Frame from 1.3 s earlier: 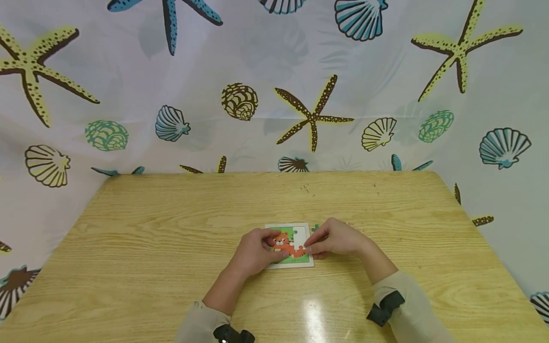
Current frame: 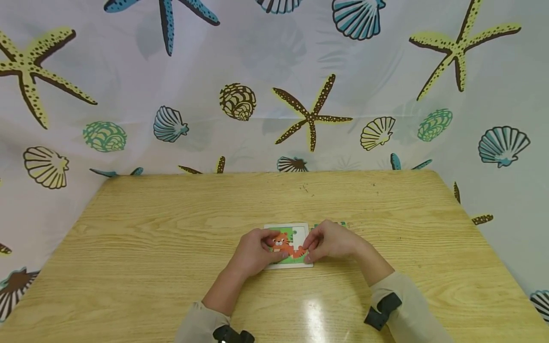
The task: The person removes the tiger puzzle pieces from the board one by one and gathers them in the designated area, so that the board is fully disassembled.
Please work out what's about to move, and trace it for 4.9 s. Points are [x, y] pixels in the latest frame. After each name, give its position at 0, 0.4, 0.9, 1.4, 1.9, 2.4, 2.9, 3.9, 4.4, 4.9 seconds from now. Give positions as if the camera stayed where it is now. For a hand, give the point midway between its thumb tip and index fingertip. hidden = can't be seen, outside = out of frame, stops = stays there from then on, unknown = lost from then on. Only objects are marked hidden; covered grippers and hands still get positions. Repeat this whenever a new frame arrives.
orange and green corner puzzle piece: [299, 255] [299, 255] [300, 254] [303, 250] [306, 245] [307, 242] [309, 241] [317, 236] [320, 235] [325, 233]
right hand: [289, 248] [288, 248] [288, 246] [287, 242] [289, 234] [290, 231] [292, 231] [299, 226] [302, 225] [306, 223]

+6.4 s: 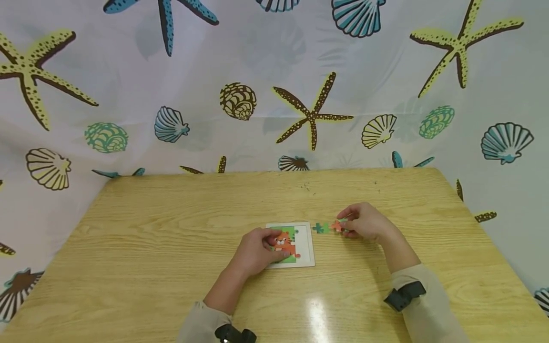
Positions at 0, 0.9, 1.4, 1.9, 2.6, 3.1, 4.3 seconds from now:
orange and green corner puzzle piece: [340, 227] [348, 223] [354, 222] [357, 223] stops
right hand: [318, 216] [325, 215] [331, 213] [335, 213] [339, 214] [340, 216] [331, 212]

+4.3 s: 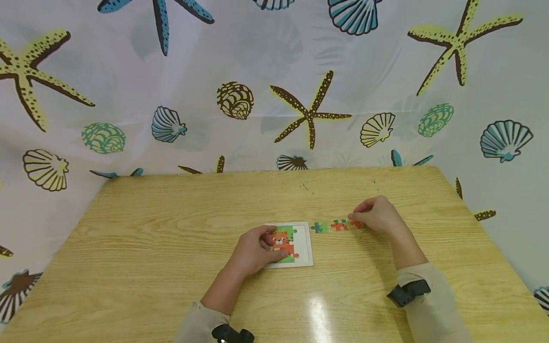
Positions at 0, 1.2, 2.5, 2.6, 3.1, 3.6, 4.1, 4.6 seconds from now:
right hand: [330, 211] [316, 214] [303, 220] [303, 221] [297, 222] [287, 224] [281, 228] [278, 229]

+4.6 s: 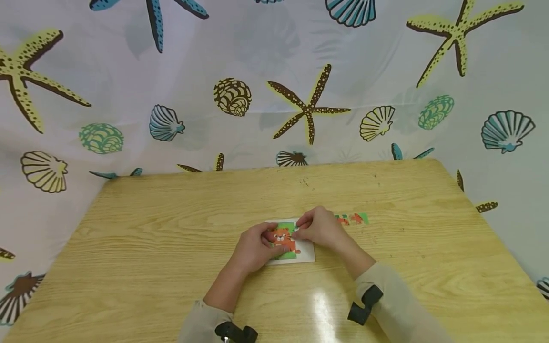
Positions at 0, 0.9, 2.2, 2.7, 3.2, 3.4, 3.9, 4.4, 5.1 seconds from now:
green puzzle piece with orange tab: [287, 228] [287, 226] [295, 221] [303, 222] [306, 224] [308, 223] [315, 228] [320, 237] [323, 238]
right hand: [279, 226] [279, 225] [283, 213] [290, 212] [294, 215] [295, 215] [300, 218] [305, 226] [307, 229]

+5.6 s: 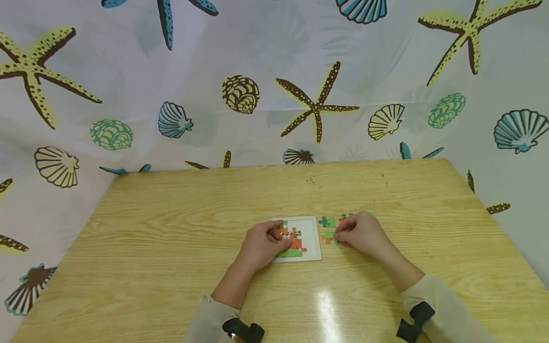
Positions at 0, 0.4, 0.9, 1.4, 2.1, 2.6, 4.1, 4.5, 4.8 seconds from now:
right hand: [315, 230] [315, 229] [311, 224] [296, 227] [284, 227] [280, 229] [282, 224] [283, 221] [285, 221]

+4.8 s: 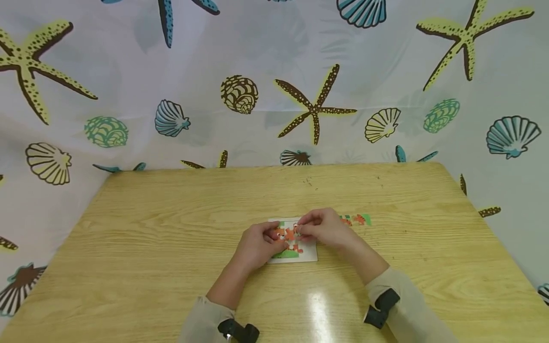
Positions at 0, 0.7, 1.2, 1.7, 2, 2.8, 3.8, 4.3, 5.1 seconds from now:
orange tiger body puzzle piece: [293, 233] [304, 231] [312, 229] [318, 229] [322, 229] [333, 229] [343, 231] [346, 233] [347, 235]
right hand: [282, 222] [291, 221] [299, 221] [304, 220] [308, 220] [317, 221] [327, 221] [329, 222] [332, 228]

